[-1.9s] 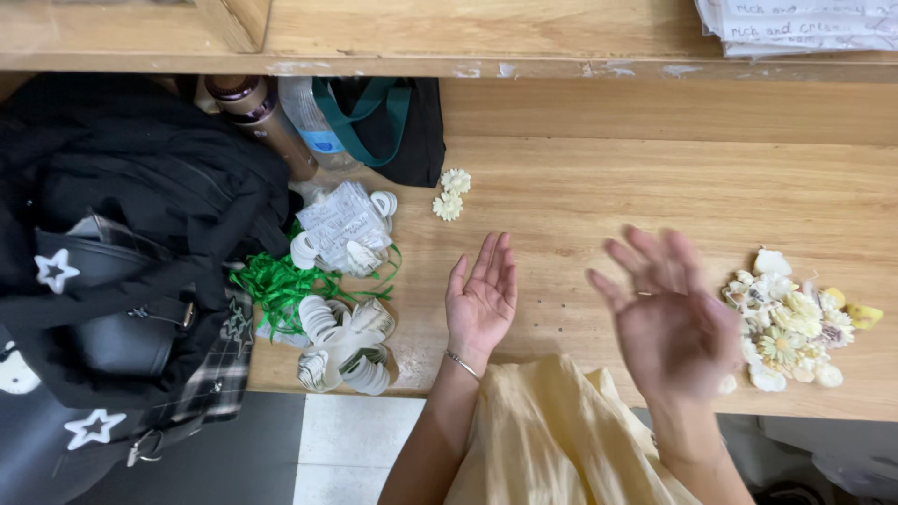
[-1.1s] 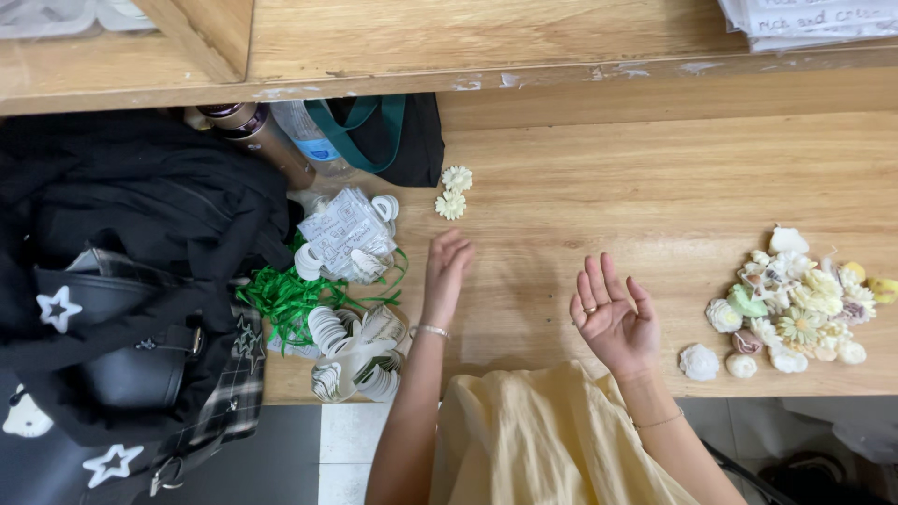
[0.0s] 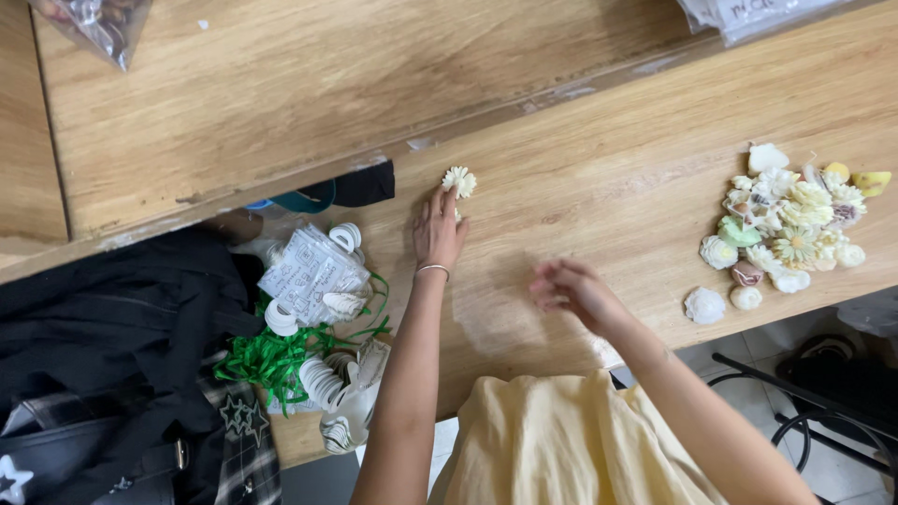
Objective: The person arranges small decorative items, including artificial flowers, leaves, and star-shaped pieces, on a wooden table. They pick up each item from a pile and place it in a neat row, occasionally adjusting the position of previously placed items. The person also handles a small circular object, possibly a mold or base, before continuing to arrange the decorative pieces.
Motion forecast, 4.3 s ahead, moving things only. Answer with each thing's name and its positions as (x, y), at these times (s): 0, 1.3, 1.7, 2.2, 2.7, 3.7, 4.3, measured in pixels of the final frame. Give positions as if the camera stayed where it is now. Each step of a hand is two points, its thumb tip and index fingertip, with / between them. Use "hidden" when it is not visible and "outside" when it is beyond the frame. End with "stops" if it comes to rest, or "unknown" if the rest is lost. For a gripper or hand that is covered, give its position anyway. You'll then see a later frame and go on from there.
cream daisy ornament: (455, 213) hidden hidden (461, 149) stops
pale lavender round flower: (704, 304) (704, 304) (704, 304) (704, 304) (692, 295) (519, 128) (528, 122)
small round cream ornament: (747, 297) (747, 297) (747, 297) (747, 297) (747, 297) (767, 284) (739, 291)
left hand: (469, 222)/(453, 185) (435, 156)/(414, 140) (475, 194)/(451, 170) (701, 326)/(697, 286) (722, 312)/(708, 282) (531, 129)/(507, 109) (684, 237)/(658, 217)
right hand: (553, 273)/(539, 272) (443, 146)/(446, 119) (497, 178)/(505, 147) (772, 294)/(770, 291) (751, 305)/(764, 276) (754, 300)/(778, 279) (730, 304)/(746, 286)

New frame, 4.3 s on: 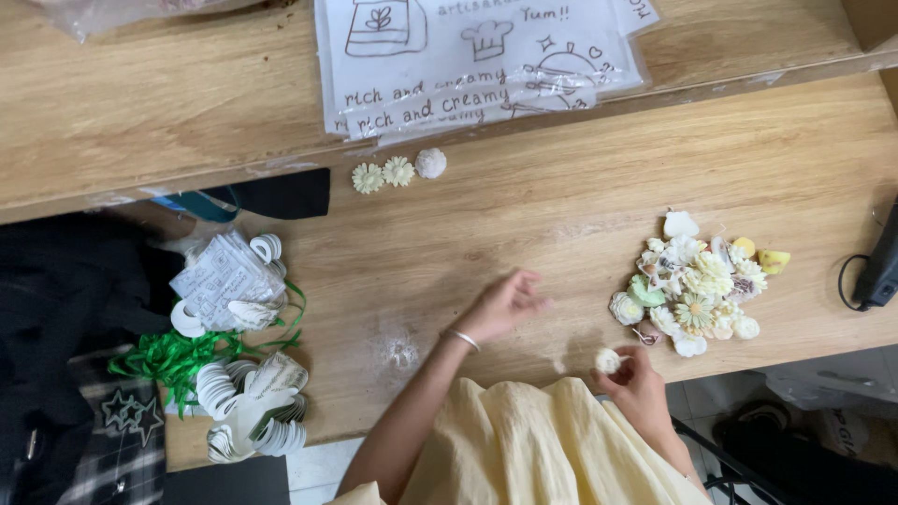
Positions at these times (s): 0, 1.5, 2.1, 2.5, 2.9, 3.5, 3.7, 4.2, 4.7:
small round cream ornament: (608, 361) hidden (467, 162) stops
white flower with yellow center: (626, 309) (626, 309) (626, 309) (627, 314) (615, 319) (505, 159) (497, 161) (492, 163) (487, 164)
mauve ornament with wick: (648, 332) (648, 332) (648, 332) (648, 332) (648, 332) (657, 337) (658, 335) (659, 339) (656, 350)
left hand: (544, 302)/(531, 278) (472, 160)/(465, 135) (627, 340)/(628, 294) (630, 342)/(629, 293) (621, 341)/(613, 305) (515, 178)/(496, 150) (506, 170)/(489, 136) (491, 173)/(478, 156) (496, 186)/(481, 152)
right hand: (596, 372)/(616, 356) (625, 371)/(630, 349) (632, 384)/(632, 364) (649, 383)/(665, 360) (642, 356)/(671, 318) (651, 347)/(683, 313) (654, 349)/(684, 311) (645, 335)/(686, 310) (640, 350)/(683, 323)

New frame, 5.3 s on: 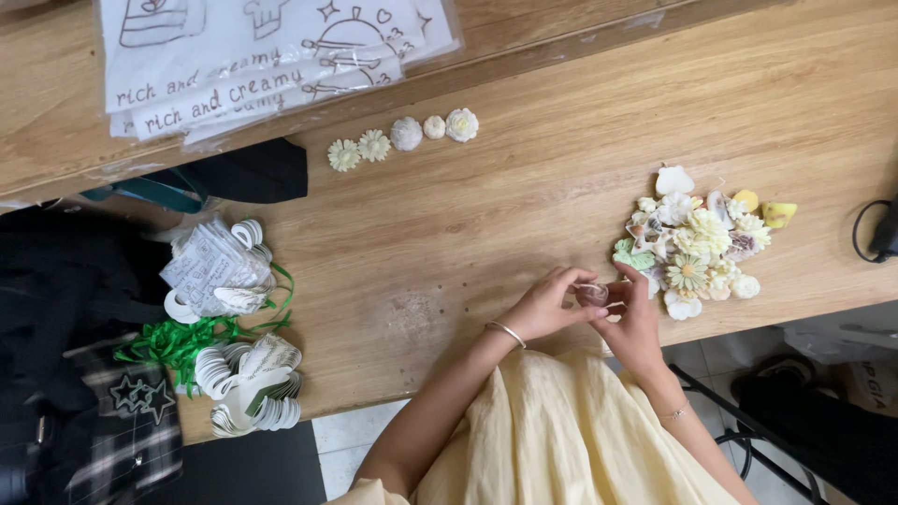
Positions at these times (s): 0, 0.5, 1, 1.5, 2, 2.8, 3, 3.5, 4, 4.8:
mauve ornament with wick: (592, 295) (532, 193) (514, 163) (499, 135) (484, 110) stops
white ruffled flower: (652, 282) (652, 282) (652, 282) (652, 282) (652, 282) (583, 287) (541, 266) (530, 146) (523, 129) (511, 104)
left hand: (600, 315)/(593, 275) (548, 202)/(538, 189) (497, 110)/(487, 90) (502, 134)/(492, 103) (634, 288)/(617, 242) (579, 287)/(573, 279) (538, 267)/(536, 258) (494, 259)/(488, 244) (474, 320)/(475, 312) (561, 319)/(556, 309)
right hand: (587, 309)/(619, 265) (591, 285)/(614, 251) (636, 302)/(649, 279) (641, 297)/(652, 279) (646, 314)/(668, 294) (586, 305)/(595, 274) (559, 272)/(553, 261) (539, 150)/(543, 146) (528, 85)/(531, 86) (657, 274)/(636, 223)

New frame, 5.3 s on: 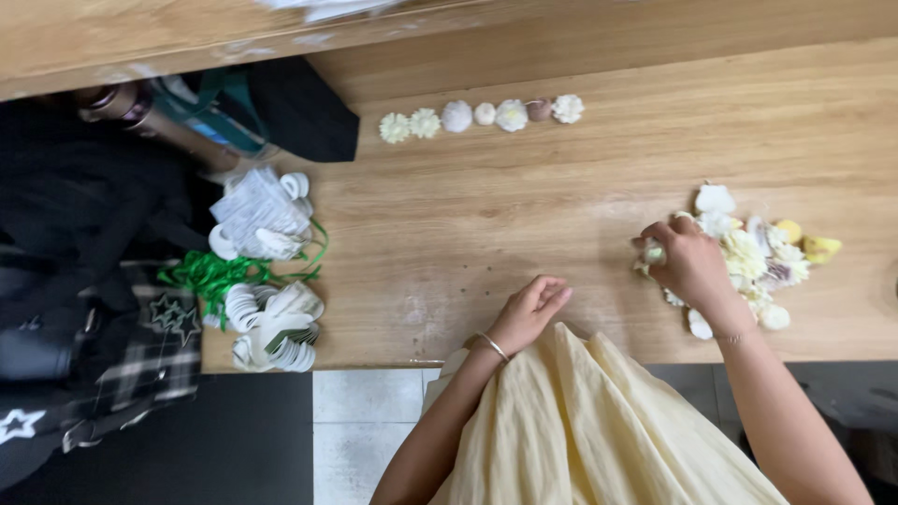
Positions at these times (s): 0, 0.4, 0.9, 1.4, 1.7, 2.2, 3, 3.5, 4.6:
speckled star ornament: (651, 254) (479, 230) (399, 153) (405, 156) (398, 150) stops
green leaf ornament: (665, 263) (665, 263) (665, 263) (665, 263) (665, 263) (659, 256) (506, 215) (433, 153) (432, 143)
left hand: (565, 295)/(560, 285) (468, 239)/(466, 231) (392, 152)/(387, 148) (400, 158)/(382, 153) (417, 199)/(394, 182) (482, 275)/(477, 263) (500, 227)/(503, 226) (430, 151)/(420, 139) (480, 277)/(480, 272)
right hand: (653, 268)/(644, 233) (489, 271)/(497, 229) (570, 304)/(571, 286) (573, 301)/(572, 285) (655, 279)/(672, 251) (646, 272)/(683, 253) (518, 268)/(540, 226) (573, 288)/(577, 271) (710, 257)/(776, 236)

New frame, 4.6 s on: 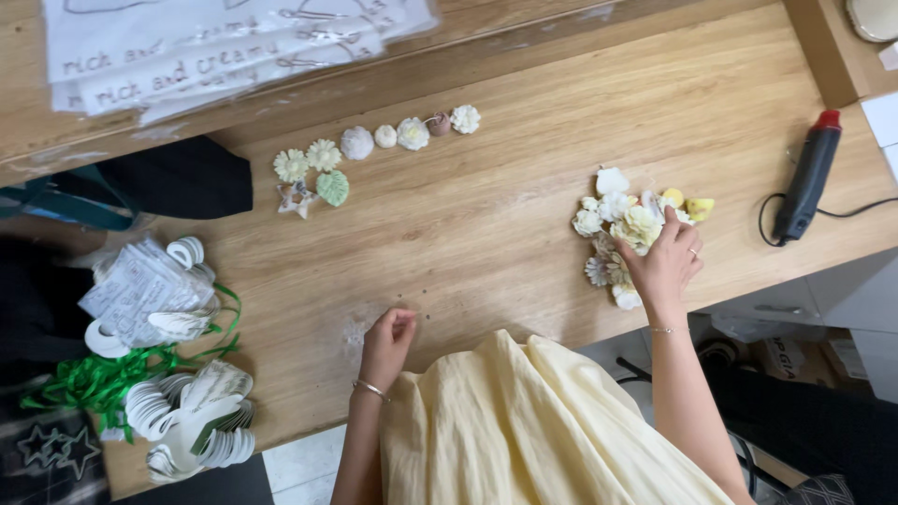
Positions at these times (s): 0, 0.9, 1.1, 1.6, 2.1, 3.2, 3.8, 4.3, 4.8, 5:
cream layered flower: (640, 226) (453, 268) (374, 221) (363, 183) (356, 181) stops
cream layered flower: (618, 231) (618, 231) (618, 231) (618, 231) (618, 231) (475, 274) (391, 175) (383, 171) stops
left hand: (413, 322)/(411, 316) (445, 274)/(442, 264) (374, 229)/(369, 220) (365, 185)/(357, 190) (359, 198)/(360, 206) (473, 288)/(470, 278) (399, 173)/(392, 178) (402, 170)/(392, 187) (427, 318)/(424, 316) (413, 329)/(411, 326)
right hand: (616, 245)/(664, 214) (464, 297)/(478, 230) (490, 275)/(497, 228) (564, 287)/(562, 271) (613, 263)/(618, 247) (475, 292)/(476, 251) (554, 299)/(552, 285) (583, 290)/(584, 279) (602, 226)/(607, 193) (601, 216)/(606, 194)

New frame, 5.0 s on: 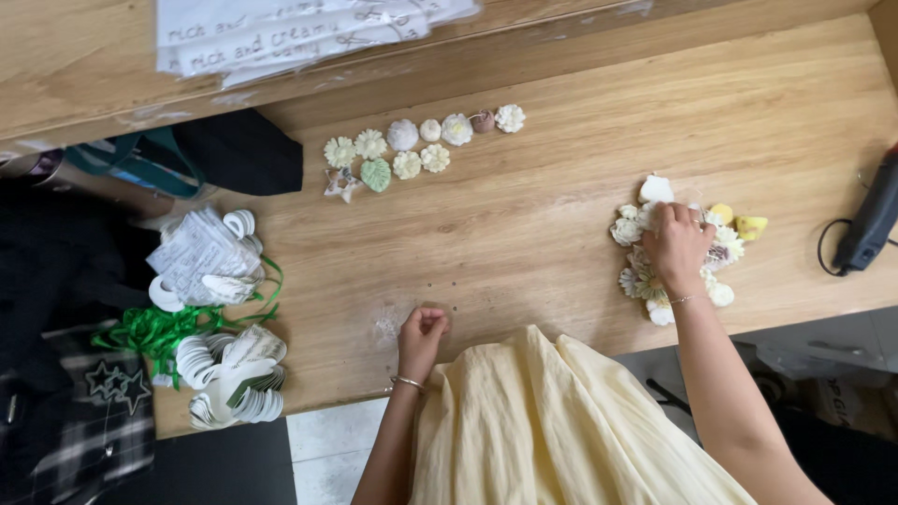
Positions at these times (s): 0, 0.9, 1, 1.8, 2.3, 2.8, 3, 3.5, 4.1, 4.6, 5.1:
white flower with wick: (650, 216) (508, 274) (511, 273) (507, 220) (470, 163) (464, 165) (464, 165) (464, 165) (464, 165) (464, 165) hidden
white flat-backed molded ornament: (655, 189) (655, 189) (655, 189) (655, 189) (655, 189) (655, 189) (655, 189) (638, 173) (520, 156) (514, 152) (506, 150)
left hand: (444, 317)/(442, 314) (511, 289)/(501, 253) (514, 291)/(503, 255) (506, 228)/(499, 211) (474, 166)/(465, 168) (485, 182)/(465, 172) (481, 238)/(470, 224) (439, 318)/(441, 310) (488, 202)/(486, 192) (486, 157)/(486, 153) (492, 160)/(489, 157)
right hand: (650, 231)/(659, 209) (519, 305)/(515, 268) (527, 301)/(520, 272) (552, 285)/(565, 287) (586, 309)/(587, 301) (655, 269)/(656, 260) (674, 219)/(685, 197) (627, 175)/(640, 163) (532, 151)/(531, 150) (529, 162)/(531, 150) (519, 161)/(520, 151)

